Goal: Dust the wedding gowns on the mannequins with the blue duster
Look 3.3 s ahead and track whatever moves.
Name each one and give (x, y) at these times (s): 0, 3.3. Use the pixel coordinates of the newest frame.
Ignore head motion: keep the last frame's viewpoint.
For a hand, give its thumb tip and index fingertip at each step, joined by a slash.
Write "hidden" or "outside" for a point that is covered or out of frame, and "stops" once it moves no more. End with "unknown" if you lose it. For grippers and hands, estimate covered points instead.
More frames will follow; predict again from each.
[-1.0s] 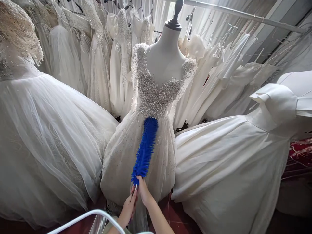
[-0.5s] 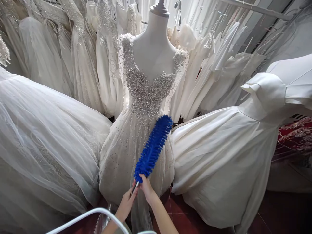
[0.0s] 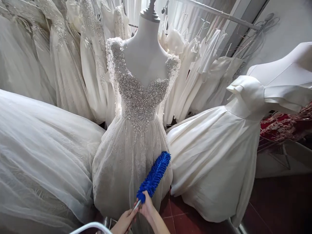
blue microfiber duster: (153, 178) (162, 131)
left hand: (138, 204)/(136, 218) (165, 155)/(164, 164)
right hand: (146, 186)/(141, 195) (160, 144)/(160, 150)

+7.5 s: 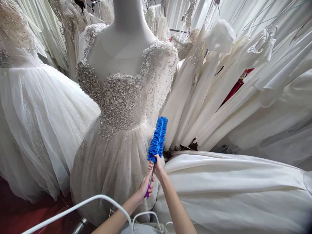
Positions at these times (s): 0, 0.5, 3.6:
blue microfiber duster: (157, 143) (154, 152) (152, 149)
right hand: (155, 155)/(153, 162) (152, 159)/(150, 166) (144, 162)/(138, 170)

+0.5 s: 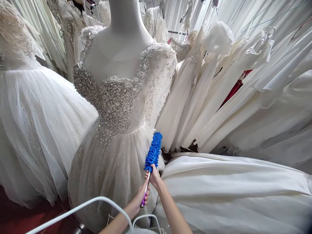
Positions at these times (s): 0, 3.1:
right hand: (151, 163)/(149, 170) (143, 166)/(137, 175)

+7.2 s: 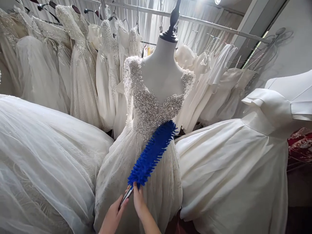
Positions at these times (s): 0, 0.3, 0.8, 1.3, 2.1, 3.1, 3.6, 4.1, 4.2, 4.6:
blue microfiber duster: (151, 156) (153, 171) (163, 156) (147, 177) (141, 173) (132, 160) (133, 156) (115, 181) (117, 169) (99, 160)
left hand: (128, 200)/(129, 194) (130, 214)/(133, 210) (131, 192)/(132, 197) (114, 203)/(110, 213) (102, 194)/(98, 203) (97, 181)/(96, 189) (93, 183)/(93, 189) unknown
right hand: (136, 181)/(132, 184) (139, 194)/(135, 198) (141, 176)/(137, 178) (126, 189)/(124, 192) (115, 182)/(113, 185) (110, 170)/(105, 172) (104, 169)/(104, 169) (88, 193)/(80, 195) (79, 188)/(75, 188) (80, 178)/(75, 185)

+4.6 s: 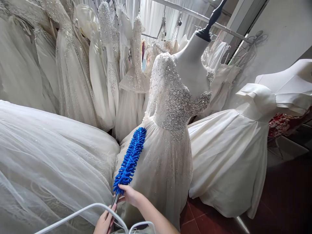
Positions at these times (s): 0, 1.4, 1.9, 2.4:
blue microfiber duster: (129, 162) (142, 152) (137, 139) (131, 142)
left hand: (116, 206)/(118, 209) (144, 186)/(146, 195) (137, 174)/(138, 182) (129, 165)/(131, 174)
right hand: (118, 183)/(115, 191) (141, 172)/(140, 181) (135, 160)/(132, 167) (129, 155)/(126, 161)

